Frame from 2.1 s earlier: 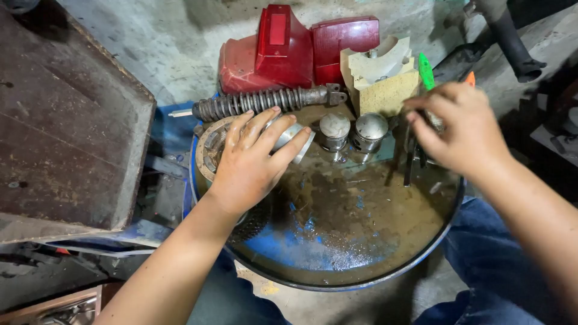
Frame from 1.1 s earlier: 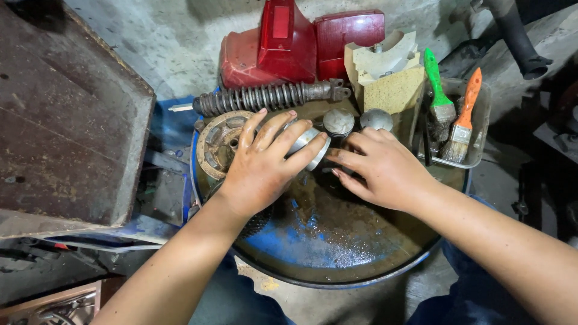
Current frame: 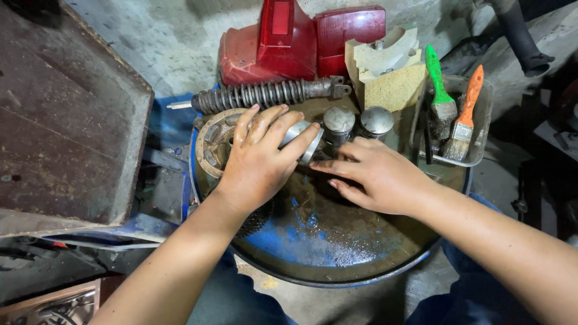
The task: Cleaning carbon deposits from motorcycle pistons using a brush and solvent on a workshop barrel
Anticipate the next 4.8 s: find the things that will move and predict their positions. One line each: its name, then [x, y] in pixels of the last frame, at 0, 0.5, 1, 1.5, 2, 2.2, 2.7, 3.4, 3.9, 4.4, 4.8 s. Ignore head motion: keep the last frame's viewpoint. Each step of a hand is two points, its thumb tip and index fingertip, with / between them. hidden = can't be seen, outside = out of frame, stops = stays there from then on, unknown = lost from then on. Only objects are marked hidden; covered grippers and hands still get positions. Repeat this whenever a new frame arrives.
shiny silver piston: [301, 141] [294, 140] [298, 143] [300, 128] [301, 128] [306, 128] stops
left hand: [295, 143]/[313, 128] [297, 160]/[303, 120] [297, 162]/[303, 119] [300, 150]/[297, 112] [307, 145]/[302, 110] [302, 144]/[301, 114] [298, 140]/[295, 115] [295, 103]/[278, 87] [304, 100]/[281, 63] [316, 103]/[301, 69] [337, 122]/[320, 80]
right hand: [333, 184]/[312, 166] [380, 143]/[366, 108] [402, 158]/[393, 124] [404, 151]/[395, 118] [396, 149]/[389, 119] [396, 151]/[387, 120] [395, 154]/[387, 124] stops

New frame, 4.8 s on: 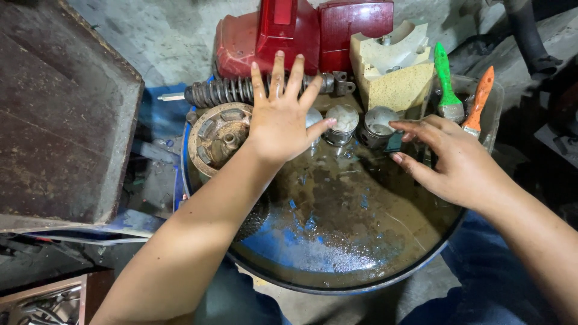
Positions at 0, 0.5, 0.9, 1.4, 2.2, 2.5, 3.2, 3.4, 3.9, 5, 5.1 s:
piston with dark carbon-stained crown: [379, 126] [379, 126] [379, 126] [381, 126] [379, 142] [355, 174] [342, 187] [335, 182] [342, 168] [321, 174] [312, 169]
left hand: [338, 121]/[322, 75] [308, 102]/[283, 50] [331, 134]/[308, 64] [347, 135]/[336, 102] [326, 188]/[322, 156] [340, 210]/[339, 151] [346, 216]/[343, 154] [345, 211]/[340, 154] [337, 189]/[331, 150] [320, 203]/[319, 167] [310, 195]/[306, 155]
right hand: [399, 161]/[392, 127] [399, 160]/[393, 126] [402, 159]/[397, 125] [381, 138]/[394, 108] [384, 154]/[395, 120] [353, 196]/[353, 148] [345, 211]/[355, 158] [350, 203]/[350, 154] [351, 199]/[354, 150] [352, 210]/[349, 145] [364, 191]/[364, 141]

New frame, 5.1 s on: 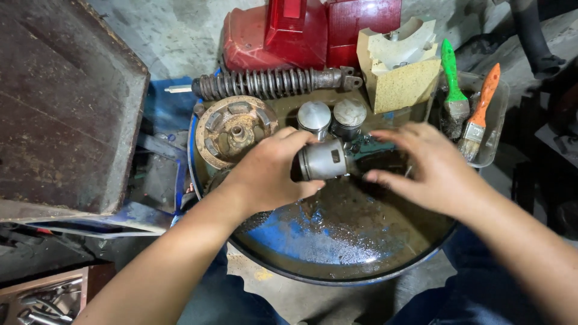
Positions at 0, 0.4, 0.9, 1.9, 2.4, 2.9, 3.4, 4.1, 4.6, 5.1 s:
piston with dark carbon-stained crown: [322, 161] [310, 152] [312, 151] [320, 151] [319, 149] [320, 151] [332, 163] [327, 156] stops
black-handled wire brush: hidden hidden hidden [416, 159] [464, 110] [428, 126] [419, 124] [427, 140] [422, 142] [421, 139]
left hand: [319, 188]/[316, 148] [306, 176]/[302, 141] [309, 175]/[302, 137] [320, 172]/[311, 134] [319, 168]/[311, 148] [320, 153]/[304, 138] [329, 162]/[325, 162] [325, 156]/[321, 150] [323, 155]/[318, 144] [325, 158]/[321, 150]
right hand: [372, 184]/[372, 135] [439, 134]/[445, 128] [437, 141]/[447, 139] [427, 161]/[416, 145] [463, 105]/[453, 109] [461, 118]/[437, 120] [452, 114]/[431, 120] [455, 118]/[435, 132] [447, 119]/[428, 134] [449, 115]/[432, 130]

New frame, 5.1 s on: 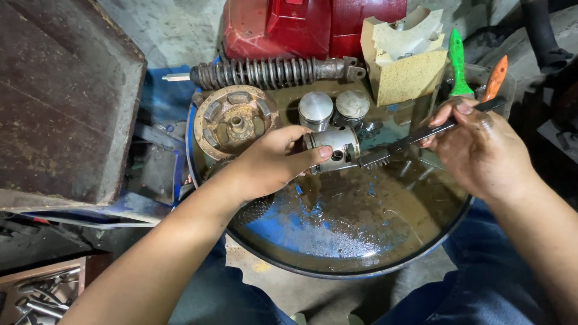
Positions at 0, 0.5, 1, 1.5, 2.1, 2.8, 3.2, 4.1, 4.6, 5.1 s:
piston with dark carbon-stained crown: [332, 150] [334, 152] [338, 150] [339, 150] [348, 155] [346, 153] [349, 153] [353, 154] stops
black-handled wire brush: [428, 133] [424, 132] [422, 131] [422, 128] [434, 122] [433, 122] [434, 122] [439, 116] stops
left hand: [329, 150]/[324, 142] [333, 156]/[326, 146] [334, 166]/[330, 141] [334, 171]/[329, 137] [342, 179]/[341, 141] [340, 176]/[339, 132] [340, 178]/[344, 129] [341, 180]/[348, 129] stops
right hand: [458, 108]/[439, 123] [452, 109]/[449, 119] [447, 109]/[446, 114] [448, 106]/[448, 113] [466, 98]/[449, 112] [461, 96]/[445, 113] [461, 97]/[447, 112] [470, 93]/[455, 109] stops

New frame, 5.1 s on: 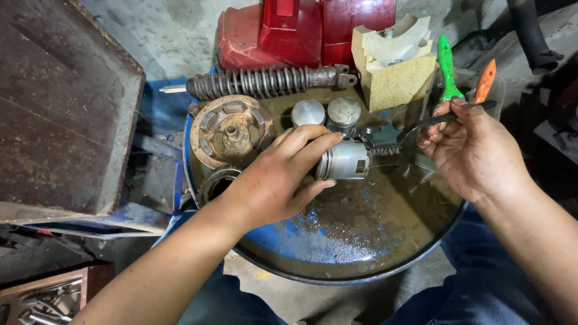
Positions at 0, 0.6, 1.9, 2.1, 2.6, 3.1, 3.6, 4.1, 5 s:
piston with dark carbon-stained crown: [343, 161] [343, 158] [348, 163] [352, 166] [349, 151] [321, 132] [316, 132] [308, 127] [325, 139]
black-handled wire brush: [431, 121] [437, 114] [400, 137] [402, 130] [400, 136] [383, 137] [397, 129] [390, 120] [375, 138]
left hand: [330, 183]/[339, 136] [332, 183]/[340, 135] [339, 191]/[342, 136] [340, 194]/[345, 140] [339, 181]/[339, 125] [321, 156]/[310, 109] [318, 154]/[305, 112] [312, 148]/[296, 110] [323, 165]/[317, 119]
right hand: [456, 100]/[444, 114] [471, 95]/[455, 107] [415, 150]/[388, 139] [421, 136]/[391, 133] [407, 129]/[385, 133] [408, 128]/[384, 131] [413, 131]/[388, 127] [389, 123]/[376, 117] [389, 140]/[369, 138]

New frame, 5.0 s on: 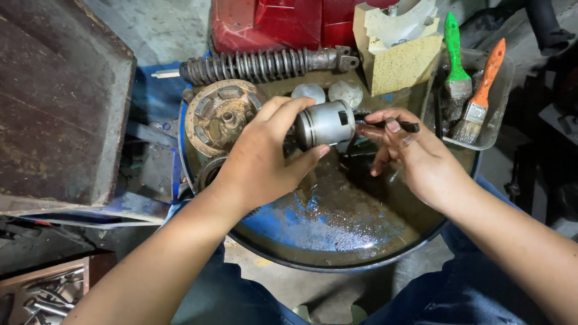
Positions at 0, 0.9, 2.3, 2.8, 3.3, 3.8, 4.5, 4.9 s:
piston with dark carbon-stained crown: [325, 125] [312, 118] [317, 127] [328, 130] [328, 130] [333, 137] [368, 163] [362, 153]
black-handled wire brush: [377, 123] [383, 130] [408, 119] [396, 137] [392, 140] [413, 128] [412, 122] [412, 128]
left hand: [323, 151]/[316, 104] [313, 134]/[303, 108] [308, 128]/[313, 130] [326, 159]/[317, 111] [319, 155]/[317, 118] [320, 165]/[326, 124] [333, 165]/[353, 158] [338, 175]/[344, 142]
right hand: [392, 124]/[371, 123] [393, 136]/[371, 133] [423, 123]/[394, 119] [414, 123]/[388, 138] [412, 122]/[387, 139] [427, 151]/[399, 140] [435, 124]/[399, 131] [426, 117]/[393, 134]

